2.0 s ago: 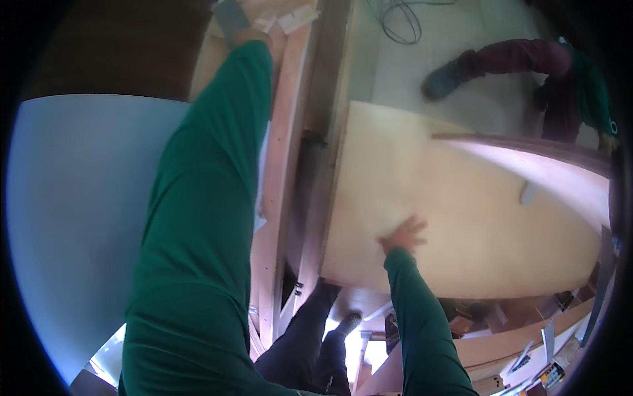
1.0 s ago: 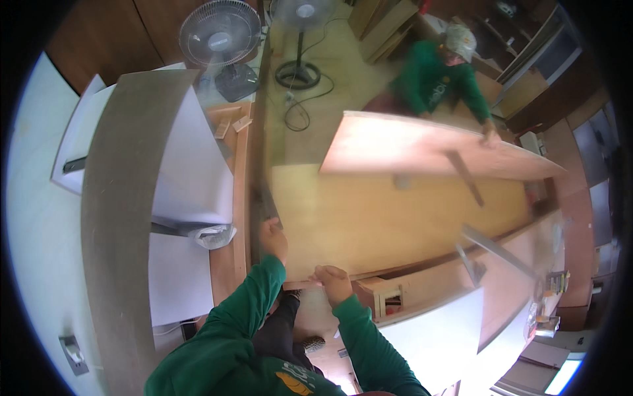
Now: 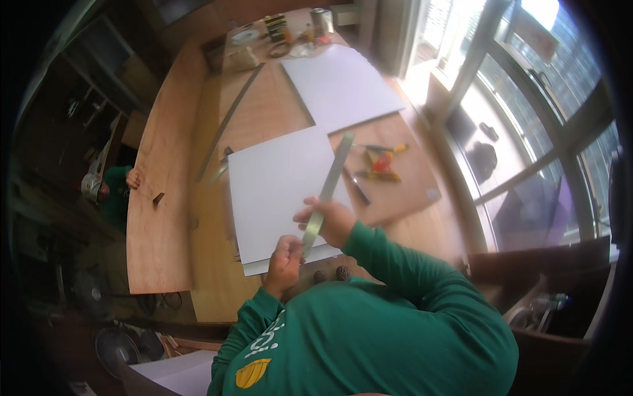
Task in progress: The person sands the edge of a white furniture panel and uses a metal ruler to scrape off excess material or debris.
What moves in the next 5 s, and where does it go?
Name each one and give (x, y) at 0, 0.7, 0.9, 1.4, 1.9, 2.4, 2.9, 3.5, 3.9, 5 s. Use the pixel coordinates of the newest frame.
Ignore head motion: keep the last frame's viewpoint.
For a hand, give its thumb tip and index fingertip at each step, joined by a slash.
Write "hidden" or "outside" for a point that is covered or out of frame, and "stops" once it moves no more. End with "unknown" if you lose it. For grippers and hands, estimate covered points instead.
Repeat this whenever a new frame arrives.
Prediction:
long flat metal ruler: (327, 193) (453, 216) (464, 210) (464, 169) (472, 157) (453, 143) (456, 147) (472, 134) (460, 117) (393, 101)
white laminated panel with ragged edge: (339, 87) (339, 87) (339, 87) (339, 87) (339, 87) (339, 87) (339, 87) (339, 87) (339, 87) (357, 79)
left hand: (299, 250)/(299, 241) (306, 277)/(308, 268) (345, 262)/(351, 262) (394, 213)/(401, 218) (424, 174)/(425, 183) (457, 149)/(456, 151) (463, 140)/(461, 148) (434, 129)/(428, 129) (398, 106)/(380, 96) (401, 89)/(385, 82)
right hand: (316, 197)/(308, 202) (444, 215)/(439, 222) (463, 208)/(451, 215) (465, 185)/(465, 195) (476, 165)/(468, 169) (480, 158)/(474, 160) (478, 167)/(476, 168) (486, 154)/(483, 156) (472, 129)/(473, 134) (411, 101)/(413, 111)

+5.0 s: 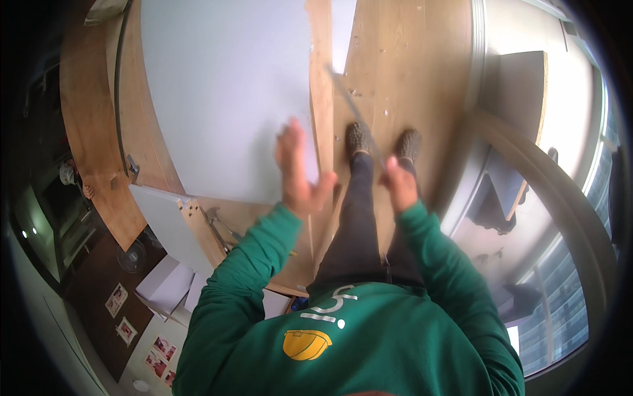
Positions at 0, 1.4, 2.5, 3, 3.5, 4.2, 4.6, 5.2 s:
long flat metal ruler: (358, 119) (294, 98) (324, 47) (333, 50) (293, 101) (304, 87) (298, 87) (287, 64)
white laminated panel with ragged edge: (229, 89) (228, 103) (212, 120) stops
left hand: (338, 176)/(302, 129) (252, 74)/(258, 25) (286, 46)/(264, 20) (306, 41)/(296, 20) (241, 71)/(257, 34) (282, 40)/(289, 33) (275, 36)/(285, 32) (241, 6)/(264, 6)
right hand: (394, 157)/(380, 180) (330, 126)/(325, 152) (326, 146)/(328, 139) (327, 145)/(328, 138) (332, 112)/(324, 140) (328, 111)/(326, 141) (325, 111)/(322, 141) (322, 91)/(316, 120)

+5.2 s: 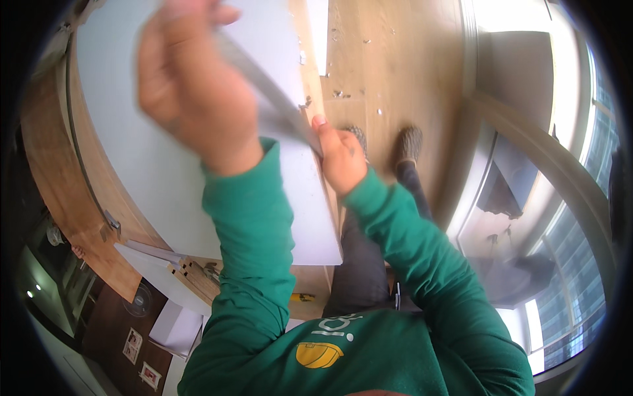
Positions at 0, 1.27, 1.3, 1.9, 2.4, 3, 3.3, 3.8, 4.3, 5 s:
long flat metal ruler: (267, 91) (368, 71) (371, 70) (286, 16) (329, 74) (317, 112) (291, 120) (315, 118) (273, 111) (279, 163)
white laminated panel with ragged edge: (173, 148) (161, 104) (162, 108) (157, 110) (170, 130) (213, 115) stops
left hand: (161, 7)/outside (218, 30)/(210, 4) (217, 39)/(208, 12) (206, 58)/(216, 26) (233, 99)/(237, 32) (317, 19)/(324, 21) (258, 16)/(293, 19) (296, 18)/(300, 9) (228, 16)/outside (266, 93)/(278, 53)
right hand: (319, 117)/(316, 155) (362, 123)/(339, 163) (368, 126)/(337, 165) (289, 124)/(307, 122) (356, 155)/(344, 169) (333, 135)/(328, 172) (335, 143)/(325, 184) (334, 136)/(330, 175) (334, 148)/(328, 185) (332, 181)/(336, 215)

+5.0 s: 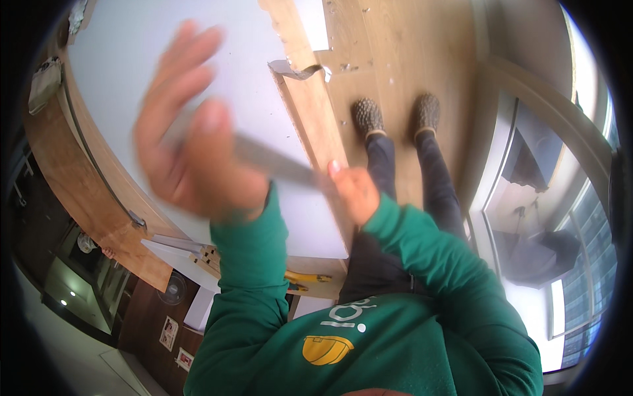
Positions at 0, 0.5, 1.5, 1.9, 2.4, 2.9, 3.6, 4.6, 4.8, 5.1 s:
long flat metal ruler: (259, 156) (248, 118) (280, 72) (282, 72) (253, 73) (290, 86) (279, 55) (301, 60) (248, 87) (240, 95)
white laminated panel with ragged edge: (237, 109) (237, 109) (237, 109) (237, 109) (237, 109) (237, 109) (237, 109) (170, 125) (164, 114) (164, 114)
left hand: (202, 102)/(197, 61) (195, 50)/(198, 17) outside outside outside outside outside (312, 124)/(225, 61) (161, 45)/outside (187, 31)/outside
right hand: (332, 163)/(342, 197) (326, 140)/(334, 179) (323, 103)/(331, 146) (325, 100)/(330, 144) (316, 105)/(320, 142) (323, 91)/(327, 139) (319, 93)/(327, 136) (350, 127)/(344, 162) (321, 126)/(320, 157) (317, 129)/(317, 161)

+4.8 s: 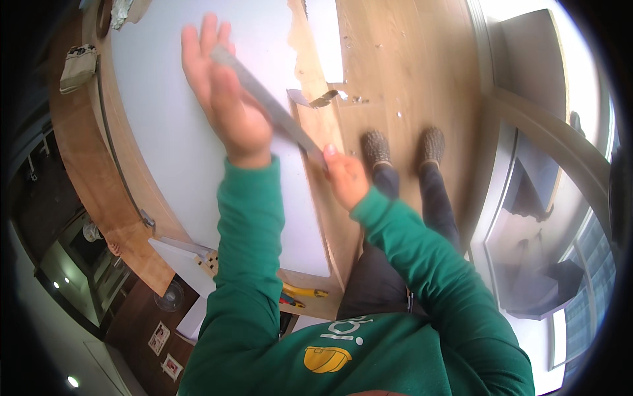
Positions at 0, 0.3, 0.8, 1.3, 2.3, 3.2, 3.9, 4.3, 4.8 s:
long flat metal ruler: (269, 107) (263, 112) (282, 111) (302, 116) (299, 96) (248, 54) (262, 60) (274, 52) (287, 55)
left hand: (215, 65)/(198, 22) (234, 60)/(209, 9) (256, 37)/(261, 15) (272, 44)/(277, 15) (253, 6)/outside outside outside outside outside
right hand: (327, 147)/(324, 175) (323, 149)/(322, 178) (327, 143)/(326, 174) (330, 139)/(330, 169) (325, 114)/(322, 147) (304, 90)/(303, 127) (311, 102)/(312, 140) (312, 91)/(314, 130) (320, 92)/(322, 124)

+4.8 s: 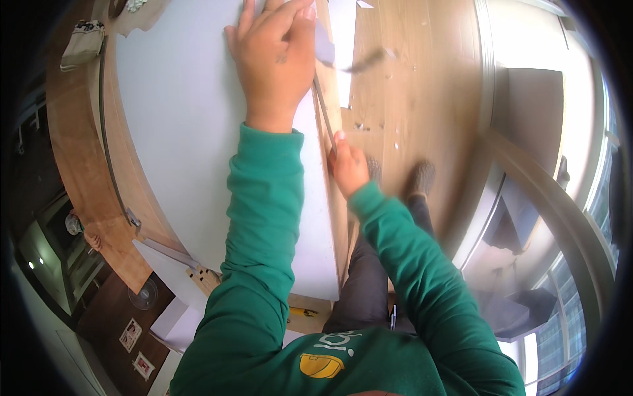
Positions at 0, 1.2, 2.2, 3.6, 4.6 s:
long flat metal ruler: (319, 94) (359, 110) (333, 74) (328, 62) (390, 69)
white laminated panel with ragged edge: (213, 134) (222, 157) (214, 126) stops
left hand: (304, 15)/outside (327, 87)/(282, 28) outside outside outside
right hand: (338, 131)/(335, 162) (375, 161)/(361, 188) (350, 116)/(340, 153) (345, 96)/(338, 134) (379, 112)/(363, 149)

